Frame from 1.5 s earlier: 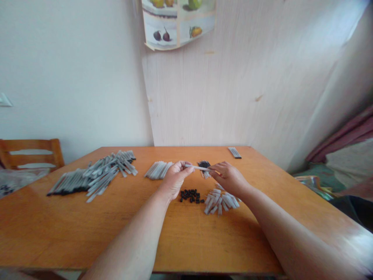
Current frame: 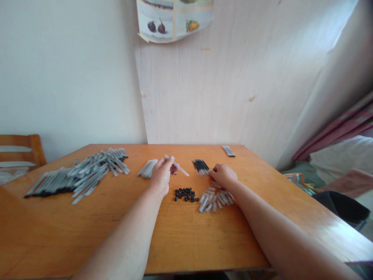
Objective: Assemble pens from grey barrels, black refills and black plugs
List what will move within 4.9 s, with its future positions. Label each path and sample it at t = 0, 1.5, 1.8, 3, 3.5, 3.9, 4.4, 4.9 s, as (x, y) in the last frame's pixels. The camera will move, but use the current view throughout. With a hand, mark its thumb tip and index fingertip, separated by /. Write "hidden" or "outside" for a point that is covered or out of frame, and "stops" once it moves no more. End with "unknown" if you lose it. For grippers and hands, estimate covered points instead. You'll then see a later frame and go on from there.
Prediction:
grey translucent pen barrel: (177, 166) (181, 164) (185, 169) (189, 177) (188, 176) stops
thin black pen refill: hidden (209, 158) (213, 161) (195, 174) hidden hidden hidden hidden
left hand: (175, 158)/(174, 162) (187, 166)/(189, 166) (190, 173)/(192, 169) (194, 179)/(199, 177) (193, 177)/(197, 175) (192, 177)/(196, 174) stops
right hand: (212, 173)/(214, 174) (226, 157)/(227, 155) (224, 157)/(226, 155) (204, 170)/(205, 170) (212, 171)/(212, 171) (222, 184)/(220, 184) (216, 183)/(215, 183) (200, 192)/(192, 194)

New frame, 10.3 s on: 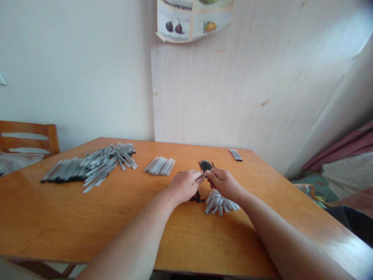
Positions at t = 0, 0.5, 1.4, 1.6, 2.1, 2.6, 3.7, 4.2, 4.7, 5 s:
small black end plug: (206, 174) (204, 173) (205, 174) (205, 174) (205, 173) (207, 171) (212, 168) stops
right hand: (207, 172)/(210, 183) (207, 175)/(207, 176) (207, 175)/(208, 178) (207, 175)/(209, 181) (208, 174)/(207, 177) (209, 172)/(210, 175) (212, 168)/(213, 173) (214, 167)/(215, 171) stops

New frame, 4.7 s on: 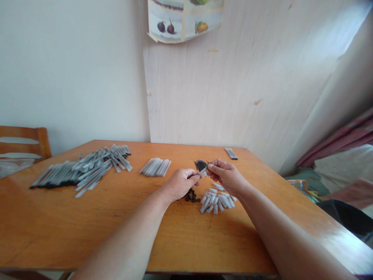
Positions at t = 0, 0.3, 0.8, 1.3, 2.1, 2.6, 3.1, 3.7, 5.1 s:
grey translucent pen barrel: (197, 174) (197, 174) (197, 173) (197, 175) (190, 170) (189, 168) (187, 165) (187, 165) (184, 163)
small black end plug: (208, 166) (208, 166) (207, 164) (207, 165) (197, 156) (193, 153) (190, 150) (189, 150) (173, 152)
translucent pen cap: hidden hidden hidden hidden hidden hidden (218, 187) (218, 190) (200, 178)
left hand: (200, 177)/(200, 182) (200, 178)/(199, 183) (200, 175)/(201, 180) (198, 173)/(202, 179) (194, 169)/(196, 170) (192, 166)/(194, 166) (191, 164)/(192, 163) (191, 164)/(191, 164) (189, 163)/(186, 164)
right hand: (209, 166)/(211, 170) (209, 165)/(212, 170) (210, 165)/(207, 167) (209, 165)/(208, 169) (216, 178)/(215, 178) (223, 189)/(222, 188) (223, 188)/(223, 188) (220, 191)/(221, 189) (201, 179)/(201, 180)

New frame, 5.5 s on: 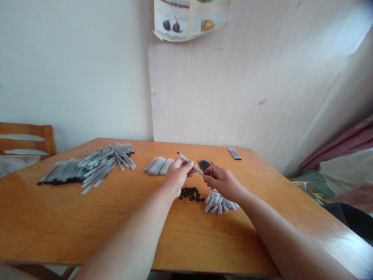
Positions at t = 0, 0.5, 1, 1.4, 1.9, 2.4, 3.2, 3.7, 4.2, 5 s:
grey translucent pen barrel: (190, 163) (189, 164) (188, 164) (189, 163) (189, 163) (190, 163) (188, 160) (188, 159) (201, 166) (225, 151)
small black end plug: (178, 153) (176, 153) (175, 155) (176, 154) (176, 154) (176, 155) (177, 148) (177, 146) (211, 163) hidden
translucent pen cap: (203, 175) (202, 172) (201, 172) (202, 171) (202, 171) (203, 170) (199, 171) (198, 171) (207, 160) (218, 146)
left hand: (195, 162)/(192, 164) (194, 162)/(191, 164) (194, 162)/(191, 165) (195, 162)/(192, 164) (188, 157)/(186, 159) (185, 155)/(183, 158) (197, 163)/(196, 165) (196, 163)/(195, 163) (198, 170)/(200, 166) (190, 167)/(189, 164)
right hand: (204, 177)/(204, 177) (205, 175)/(205, 177) (205, 174)/(205, 176) (205, 173)/(205, 176) (205, 174)/(204, 175) (206, 174)/(205, 174) (204, 173)/(204, 175) (207, 172)/(206, 173) (216, 161)/(214, 170) (234, 157)/(235, 162)

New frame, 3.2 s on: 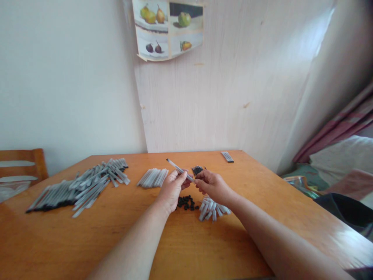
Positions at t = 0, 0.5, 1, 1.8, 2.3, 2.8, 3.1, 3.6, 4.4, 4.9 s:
grey translucent pen barrel: (180, 170) (179, 169) (192, 174) (216, 156) (236, 157) (239, 156) (237, 155) (234, 155) stops
small black end plug: (167, 159) (168, 158) (202, 171) hidden hidden hidden hidden hidden (234, 161) (234, 161)
translucent pen cap: (191, 180) (190, 180) (198, 167) (208, 152) (229, 153) (233, 153) (233, 152) (232, 152) stops
left hand: (188, 172)/(188, 173) (187, 172)/(187, 172) (189, 179)/(192, 174) (182, 176)/(182, 173) (180, 176)/(181, 176) stops
right hand: (196, 181)/(197, 182) (199, 179)/(198, 181) (205, 169)/(204, 177) (225, 162)/(226, 166) (240, 161)/(239, 165) (244, 159)/(244, 162) (243, 158)/(243, 160) (239, 159)/(239, 160) (236, 159)/(236, 159) (236, 160)/(234, 160)

